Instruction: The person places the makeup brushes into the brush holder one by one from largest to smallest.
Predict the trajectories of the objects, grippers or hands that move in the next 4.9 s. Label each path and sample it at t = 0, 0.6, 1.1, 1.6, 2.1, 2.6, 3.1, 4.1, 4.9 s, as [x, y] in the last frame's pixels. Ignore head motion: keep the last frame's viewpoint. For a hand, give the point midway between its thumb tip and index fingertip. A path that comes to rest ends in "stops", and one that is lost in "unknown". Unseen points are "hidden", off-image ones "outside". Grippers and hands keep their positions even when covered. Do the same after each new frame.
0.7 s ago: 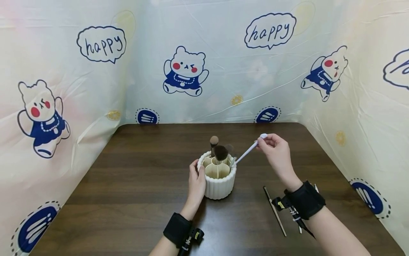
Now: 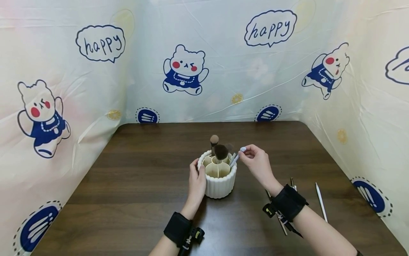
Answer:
right hand: [234, 153] [229, 161] [229, 163] [227, 167] [227, 170] [228, 170] [226, 171] [226, 169] [228, 168]

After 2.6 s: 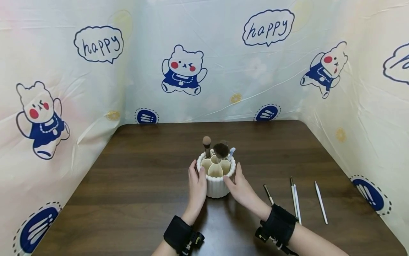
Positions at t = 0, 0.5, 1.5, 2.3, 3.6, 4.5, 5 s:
thin beige brush with dark tip: [269, 196] [269, 196] [269, 196] [269, 196] [277, 209] [274, 199] [255, 155]
right hand: [227, 170] [225, 171] [225, 169] [227, 167] [262, 192] [265, 181] [255, 143]

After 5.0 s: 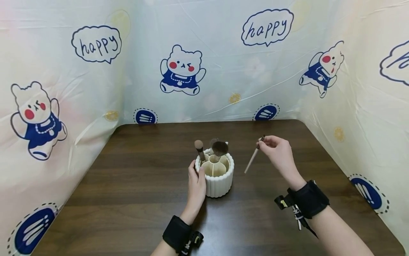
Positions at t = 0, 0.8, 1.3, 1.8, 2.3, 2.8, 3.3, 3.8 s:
thin beige brush with dark tip: [254, 155] [235, 153] [231, 158] [230, 159] [231, 158] [228, 155] stops
right hand: [253, 142] [232, 146] [226, 156] [225, 158] [226, 158] [228, 163] [227, 169] [227, 166]

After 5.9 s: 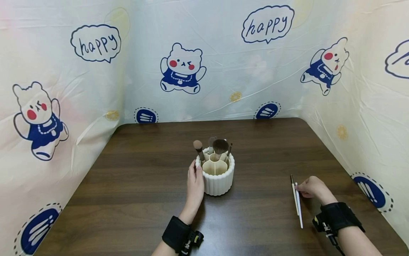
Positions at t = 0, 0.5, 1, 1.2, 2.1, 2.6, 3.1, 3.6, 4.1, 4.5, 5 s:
slim lavender makeup brush: [299, 206] [300, 205] [301, 193] [298, 183] [241, 144] [231, 153] [228, 157] [227, 157] [227, 153] stops
right hand: [293, 191] [294, 190] [294, 177] [289, 167] [242, 136] [229, 149] [224, 155] [224, 155] [228, 156] [229, 165] [227, 163]

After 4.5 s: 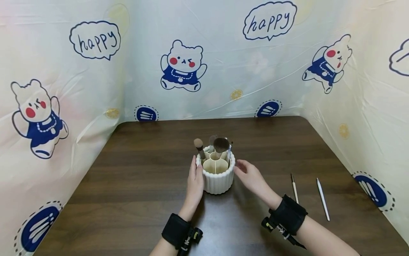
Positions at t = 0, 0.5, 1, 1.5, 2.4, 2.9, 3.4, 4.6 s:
right hand: [230, 164] [227, 162] [228, 164] [228, 161] [228, 161] [226, 162] [227, 158] [276, 161]

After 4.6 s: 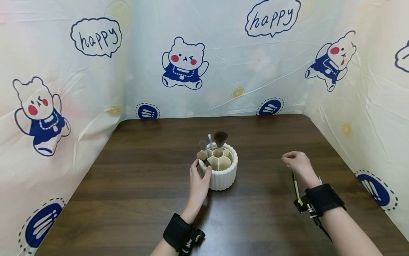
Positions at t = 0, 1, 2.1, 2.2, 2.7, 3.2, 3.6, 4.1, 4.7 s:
small cream brush with brown tip: [297, 191] [298, 194] [264, 152] [259, 148] [241, 141] [235, 150] [233, 152] stops
right hand: [277, 159] [290, 180] [266, 137] [261, 133] [243, 132] [230, 146] [228, 148] [227, 149] [250, 149]

